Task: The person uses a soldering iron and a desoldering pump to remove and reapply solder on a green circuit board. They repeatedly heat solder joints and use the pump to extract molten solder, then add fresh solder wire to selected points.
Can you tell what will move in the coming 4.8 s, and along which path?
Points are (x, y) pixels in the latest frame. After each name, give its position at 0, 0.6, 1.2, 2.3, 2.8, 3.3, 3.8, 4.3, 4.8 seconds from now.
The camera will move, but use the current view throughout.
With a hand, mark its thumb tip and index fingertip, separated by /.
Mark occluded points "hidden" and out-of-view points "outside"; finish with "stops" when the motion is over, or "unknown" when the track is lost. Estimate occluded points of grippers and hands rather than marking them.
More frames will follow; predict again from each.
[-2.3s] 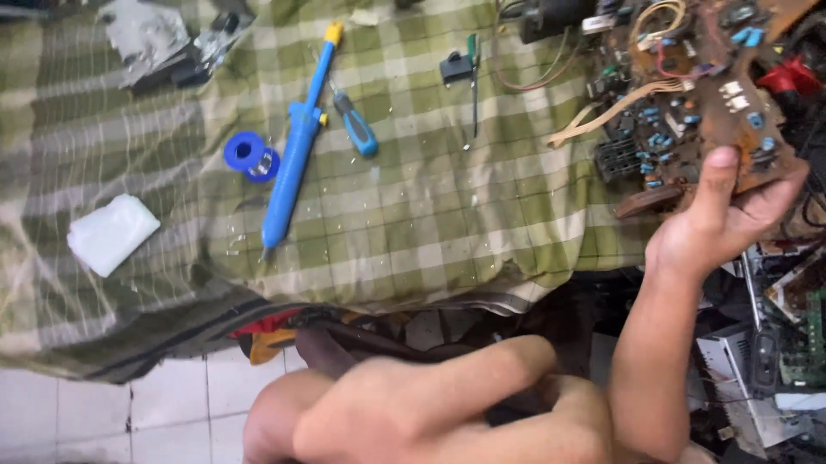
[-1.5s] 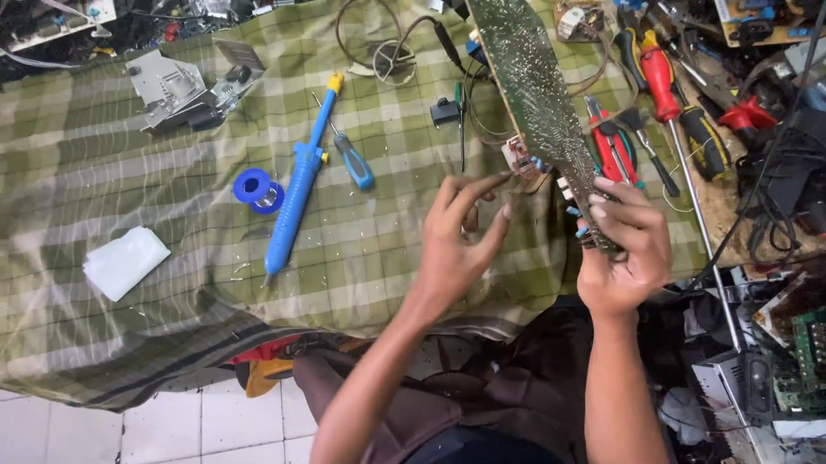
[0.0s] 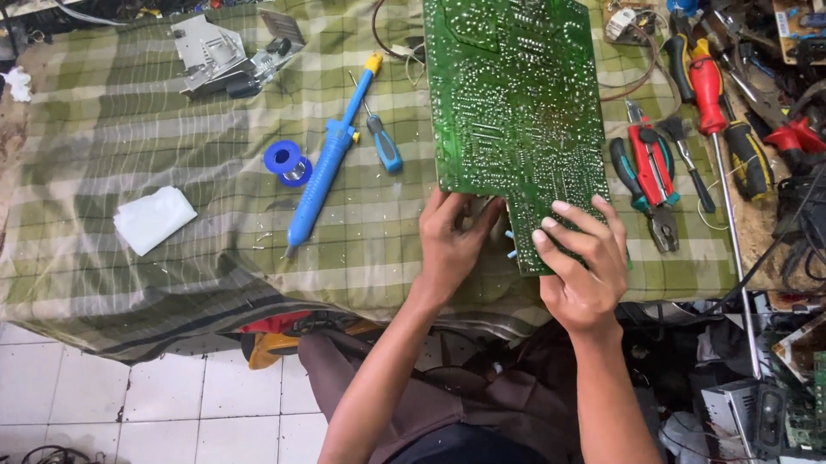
green circuit board: (519, 110) (505, 107) (496, 111) (514, 32) (503, 51) (488, 126) (485, 127) (479, 132) (474, 138)
left hand: (496, 200)/(482, 192) (481, 195)/(465, 192) (456, 198)/(450, 183) (483, 94)/(474, 88) (473, 118)/(465, 110) (447, 210)/(444, 224) (440, 216)/(437, 231) (420, 225)/(412, 224) (331, 187)/(297, 178)
right hand: (541, 234)/(529, 238) (515, 227)/(508, 232) (492, 233)/(482, 239) (564, 108)/(553, 101) (541, 138)/(531, 132) (479, 243)/(474, 241) (472, 237)/(467, 243) (470, 247)/(459, 247) (454, 304)/(450, 278)

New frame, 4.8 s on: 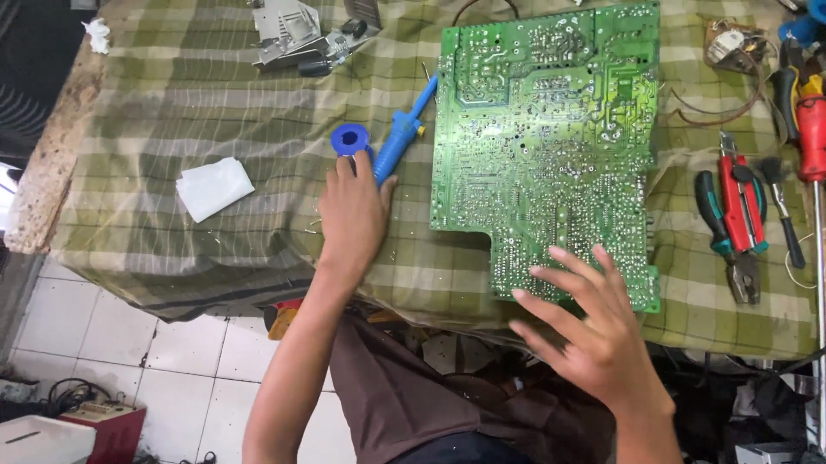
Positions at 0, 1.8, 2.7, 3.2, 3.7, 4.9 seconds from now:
blue desoldering pump: (392, 148) (412, 119) (434, 78) (410, 98) (405, 103) (407, 106)
left hand: (396, 180)/(364, 166) (445, 153)/(435, 130) (404, 41)/(449, 53) (344, 85)/(414, 93) (335, 89)/(411, 98) (341, 93)/(415, 105)

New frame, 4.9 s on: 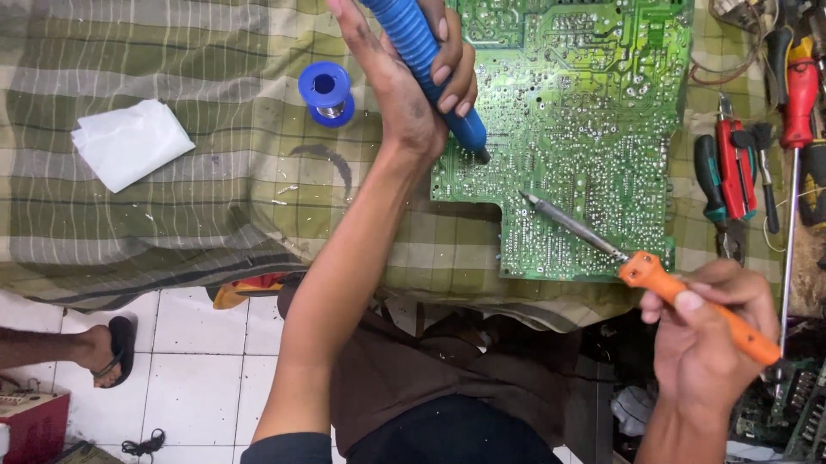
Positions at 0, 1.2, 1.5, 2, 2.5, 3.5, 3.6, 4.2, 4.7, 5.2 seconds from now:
blue desoldering pump: (416, 45) (423, 47) (419, 44) (420, 48) (424, 50) (418, 49) (417, 46) (415, 47) (339, 63) (282, 90)
orange soldering iron: (650, 276) (641, 289) (635, 297) (633, 296) (641, 285) (619, 302) (617, 304) (615, 306) (621, 308) (627, 310)
left hand: (341, 20)/(444, 46) (346, 20)/(441, 42) (344, 22)/(444, 41) (348, 22)/(442, 42) (348, 21)/(444, 44) (348, 24)/(442, 46) (348, 24)/(441, 45) (338, 29)/(443, 50) (370, 72)/(337, 36) (381, 127)/(344, 66)
right hand: (683, 294)/(702, 302) (668, 312)/(693, 321) (660, 320)/(680, 331) (661, 321)/(678, 334) (675, 303)/(690, 319) (642, 328)/(663, 343) (640, 331)/(658, 345) (634, 336)/(652, 353) (641, 333)/(652, 346) (648, 328)/(660, 348)

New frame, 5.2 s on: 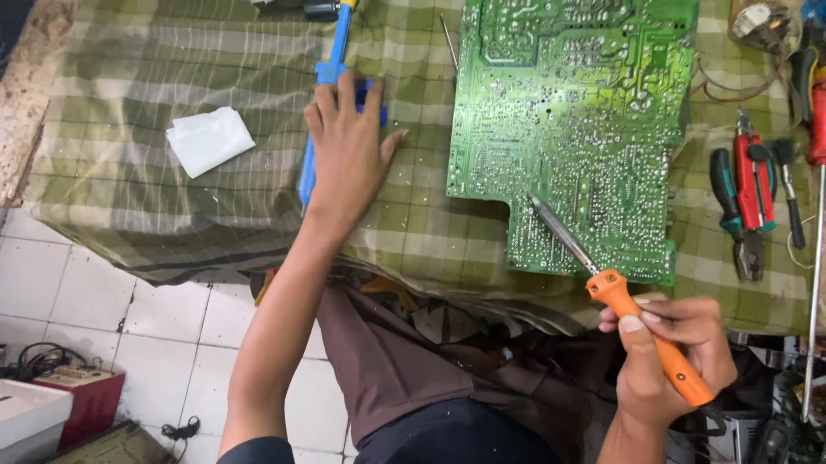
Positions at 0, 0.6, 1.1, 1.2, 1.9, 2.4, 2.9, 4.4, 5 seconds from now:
blue solder wire spool: (366, 101) (451, 193) (429, 162) (427, 161) (451, 176) (470, 187) stops
orange soldering iron: (614, 295) (617, 295) (622, 290) (622, 286) (630, 283) (624, 283) (626, 284) (613, 287) (619, 292)
left hand: (404, 132)/(375, 80) (452, 210)/(469, 159) (461, 182)/(449, 127) (457, 176)/(443, 124) (473, 198)/(463, 131) (486, 209)/(484, 144) stops
right hand: (632, 312)/(644, 332) (639, 313)/(648, 326) (644, 316)/(664, 328) (640, 309)/(662, 319) (656, 307)/(676, 315) (649, 304)/(669, 317) (652, 307)/(671, 317) (632, 310)/(654, 323) (640, 316)/(660, 329)

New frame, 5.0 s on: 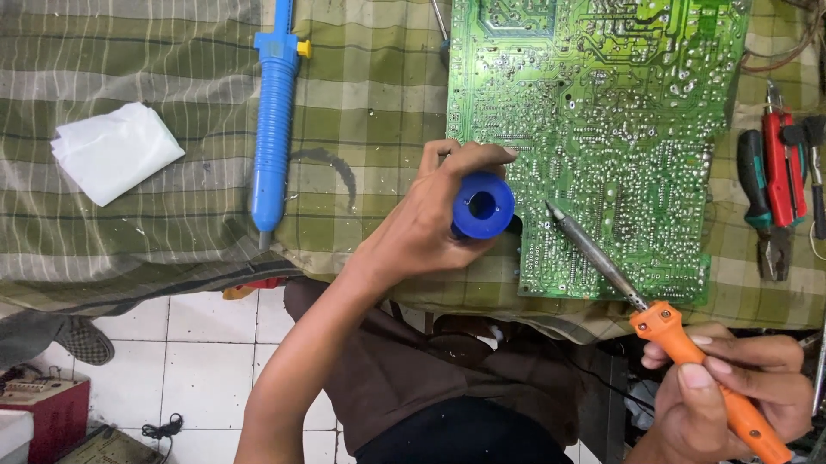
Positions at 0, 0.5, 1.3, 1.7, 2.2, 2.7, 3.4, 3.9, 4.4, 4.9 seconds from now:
blue solder wire spool: (481, 208) (481, 207) (482, 207) (481, 207) (484, 207) (479, 207) (481, 208) (482, 209) (482, 207) (411, 149)
orange soldering iron: (663, 329) (658, 329) (655, 331) (654, 328) (651, 329) (652, 333) (645, 331) stops
left hand: (503, 231)/(500, 156) (499, 228)/(500, 155) (501, 228)/(500, 155) (500, 229)/(502, 158) (507, 227)/(502, 158) (498, 227)/(498, 157) (501, 227)/(499, 157) (502, 229)/(500, 157) (503, 229)/(505, 157) (457, 151)/(399, 99)
right hand: (694, 364)/(716, 376) (687, 364)/(709, 375) (679, 367)/(701, 382) (681, 363)/(705, 376) (678, 365)/(702, 375) (674, 372)/(703, 385) (671, 368)/(686, 374) stops

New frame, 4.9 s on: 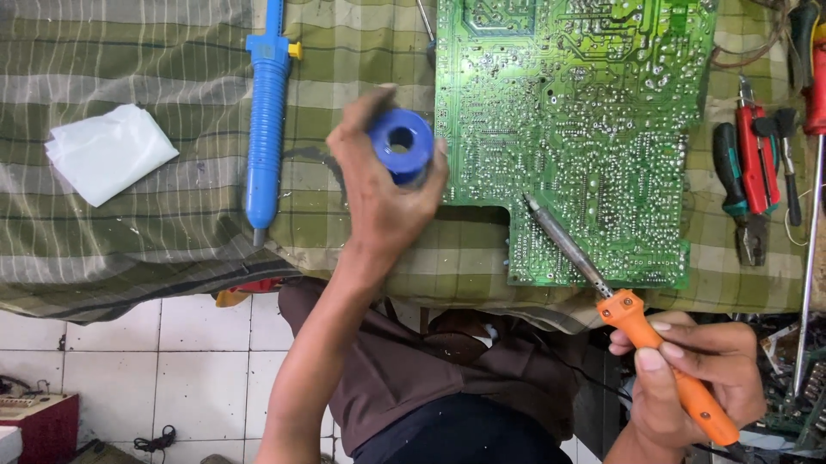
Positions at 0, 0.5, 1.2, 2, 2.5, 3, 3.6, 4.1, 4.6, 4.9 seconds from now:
blue desoldering pump: (267, 90) (267, 90) (303, 66) outside (502, 2) (507, 20) (517, 24) (581, 102) (564, 430) outside
blue solder wire spool: (400, 146) (376, 138) stops
orange soldering iron: (627, 317) (734, 342) (777, 344) (652, 304) (643, 302) (641, 301) (646, 301) outside outside (660, 363)
left hand: (444, 144)/(387, 94) (391, 124)/(344, 95) (340, 45)/(323, 39) outside outside/(511, 20) outside outside/(542, 5) (643, 142)/(554, 107) (554, 401)/(547, 421) (597, 459)/outside
right hand: (651, 349)/(670, 355) (771, 385)/(792, 392) (811, 388)/outside (681, 333)/(701, 338) (672, 329)/(690, 340) (669, 328)/(687, 343) (671, 327)/(694, 338) outside outside (664, 457)/(666, 450)

